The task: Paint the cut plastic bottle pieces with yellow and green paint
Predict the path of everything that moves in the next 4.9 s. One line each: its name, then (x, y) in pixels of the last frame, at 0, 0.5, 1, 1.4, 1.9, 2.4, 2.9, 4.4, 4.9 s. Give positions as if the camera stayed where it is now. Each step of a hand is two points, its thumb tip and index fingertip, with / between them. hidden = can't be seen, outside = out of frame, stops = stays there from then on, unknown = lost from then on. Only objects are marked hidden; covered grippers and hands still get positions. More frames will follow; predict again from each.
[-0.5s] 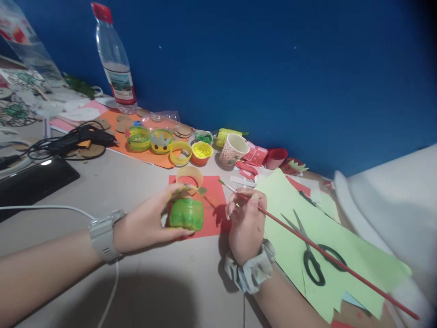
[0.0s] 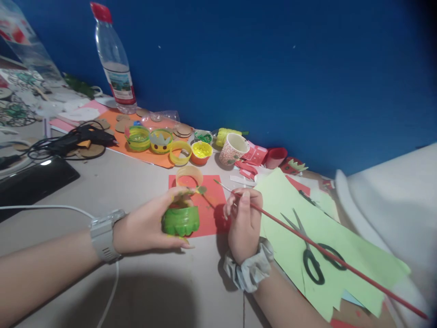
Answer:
green painted bottle bottom: (181, 220) (182, 219) (185, 233) (188, 237) stops
long red paintbrush: (319, 248) (271, 197) (291, 214) outside (301, 207) (296, 214) (292, 207) (283, 200) (285, 205)
pale translucent plastic ring: (189, 179) (189, 179) (189, 179) (189, 179) (188, 178) (169, 190) (171, 193) (141, 181) (141, 181)
yellow painted plastic ring: (180, 154) (180, 154) (180, 154) (180, 154) (180, 154) (180, 154) (180, 154) (180, 154) (174, 163)
left hand: (190, 245)/(194, 192) (190, 242)/(194, 204) (187, 289)/(196, 220) (163, 223)/(178, 202) (177, 186)/(185, 180) (174, 182)/(174, 186) (186, 206)/(176, 191) (174, 161)/(176, 154) (183, 168)/(179, 167)
right hand: (246, 193)/(236, 197) (248, 183)/(236, 196) (257, 188)/(233, 197) (298, 146)/(281, 163) (255, 168)/(239, 173) (254, 177)/(235, 180) (246, 172)/(233, 179) (250, 172)/(233, 179) (253, 173)/(237, 178)

